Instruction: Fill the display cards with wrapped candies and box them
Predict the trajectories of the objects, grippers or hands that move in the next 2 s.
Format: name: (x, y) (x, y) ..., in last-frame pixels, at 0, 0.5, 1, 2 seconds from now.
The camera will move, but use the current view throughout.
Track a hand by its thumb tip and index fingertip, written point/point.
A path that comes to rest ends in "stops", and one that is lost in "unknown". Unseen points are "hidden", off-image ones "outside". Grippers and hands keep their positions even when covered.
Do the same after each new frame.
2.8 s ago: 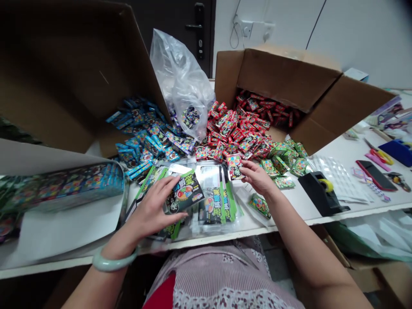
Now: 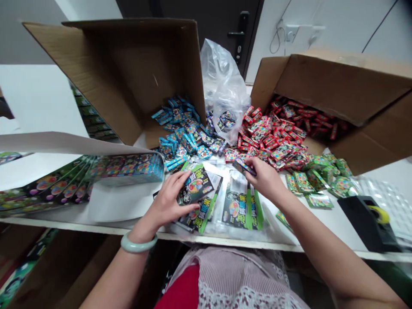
black and green display card pouch: (194, 186) (208, 193) (217, 200) (191, 190)
purple wrapped candy: (244, 167) (241, 182) (237, 195) hidden
left hand: (197, 203)/(193, 171) (206, 209)/(207, 178) (214, 222)/(217, 183) (193, 211)/(186, 175)
right hand: (243, 174)/(240, 167) (250, 193)/(237, 173) (245, 209)/(230, 187) (198, 155)/(204, 150)

